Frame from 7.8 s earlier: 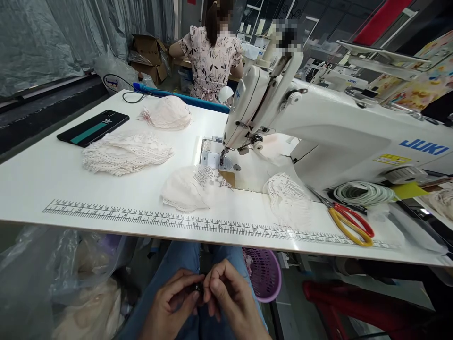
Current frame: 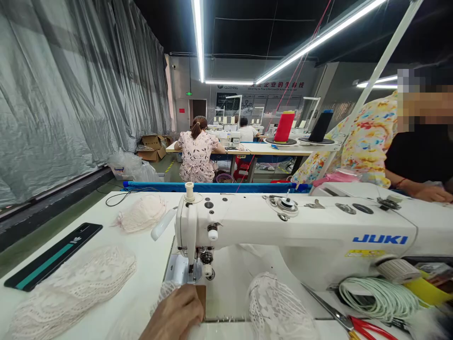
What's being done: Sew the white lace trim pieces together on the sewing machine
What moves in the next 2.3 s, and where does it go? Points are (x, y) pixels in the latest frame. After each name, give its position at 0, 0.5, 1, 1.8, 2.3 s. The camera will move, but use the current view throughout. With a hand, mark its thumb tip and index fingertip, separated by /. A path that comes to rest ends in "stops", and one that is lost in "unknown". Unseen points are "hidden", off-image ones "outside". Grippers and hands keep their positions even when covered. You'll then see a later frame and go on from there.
white lace and mesh piece: (161, 304) (171, 305) (162, 313) stops
left hand: (200, 308)/(193, 328) (196, 323)/(202, 323) (189, 291)/(184, 311) (177, 255)/(176, 257) (180, 251)/(178, 254)

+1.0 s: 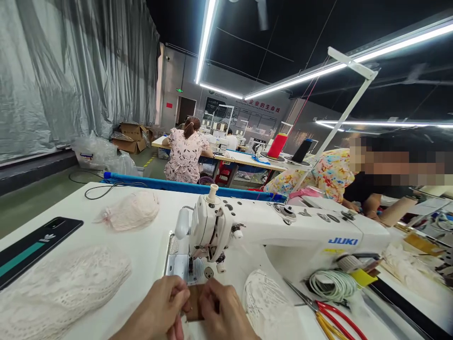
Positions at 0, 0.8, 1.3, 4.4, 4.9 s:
white lace and mesh piece: (142, 316) (142, 316) (142, 316) outside outside
left hand: (195, 290)/(189, 310) (178, 255)/(179, 257) (179, 251)/(180, 254) outside (172, 322)/(187, 307)
right hand: (204, 297)/(203, 305) (196, 288)/(192, 272) (195, 294)/(192, 285) unknown

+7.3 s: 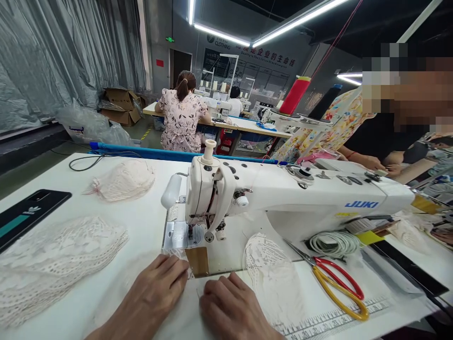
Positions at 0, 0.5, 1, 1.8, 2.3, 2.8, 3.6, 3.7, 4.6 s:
white lace and mesh piece: (170, 288) (166, 292) (169, 287) (173, 260) (175, 244) (171, 227) (167, 229) (166, 229) (161, 223)
right hand: (213, 311)/(204, 307) (214, 327)/(209, 321) (200, 314)/(202, 298) (195, 279)/(194, 256) (198, 256)/(195, 248) (202, 255)/(194, 256) (202, 253)/(194, 255) unknown

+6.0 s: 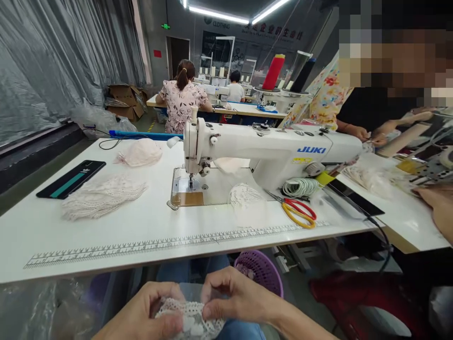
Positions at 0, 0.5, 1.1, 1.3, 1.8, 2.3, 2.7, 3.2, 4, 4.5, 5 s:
white lace and mesh piece: (190, 316) (195, 327) (195, 328) (197, 327) (198, 328) (195, 323) (189, 321) (191, 322) (195, 320) (192, 318) (188, 319)
left hand: (184, 317)/(177, 322) (180, 333)/outside (187, 321)/(194, 320) (189, 325)/(193, 331) (200, 311)/(180, 339) (195, 317)/(191, 324) (190, 301)/(172, 330) (195, 310)/(185, 336) (191, 333)/(183, 335) (185, 316)/(184, 326) (191, 310)/(181, 326)
right hand: (199, 321)/(202, 316) (214, 325)/(205, 326) (234, 296)/(231, 296) outside/(206, 297) (210, 311)/(209, 327) (204, 310)/(204, 320) (201, 327)/(198, 323) (202, 310)/(204, 324) (205, 318)/(203, 319) (203, 316)/(201, 315) (204, 322)/(198, 319)

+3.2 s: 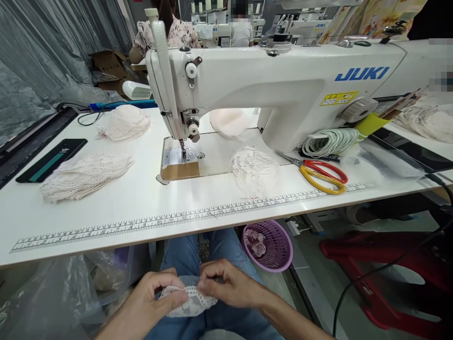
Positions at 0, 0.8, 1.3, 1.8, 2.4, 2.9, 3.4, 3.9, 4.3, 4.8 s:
white lace and mesh piece: (188, 298) (191, 297) (187, 295) (183, 296) (182, 296) (190, 305) (179, 300) (181, 303) (179, 305) (184, 311)
left hand: (190, 287)/(184, 308) (184, 312)/(181, 308) (179, 295)/(183, 299) (185, 289)/(179, 300) (183, 289)/(170, 294) (180, 306)/(177, 324) (182, 287)/(163, 317) (180, 311)/(178, 309) (176, 306)/(170, 317) (174, 314)/(169, 318)
right hand: (196, 290)/(203, 299) (201, 297)/(201, 294) (197, 296)/(198, 292) (199, 303)/(195, 295) (201, 309)/(198, 299) (206, 310)/(198, 307) (201, 324)/(189, 304) (186, 309)/(183, 302) (183, 310)/(183, 305) (175, 318)/(181, 312)

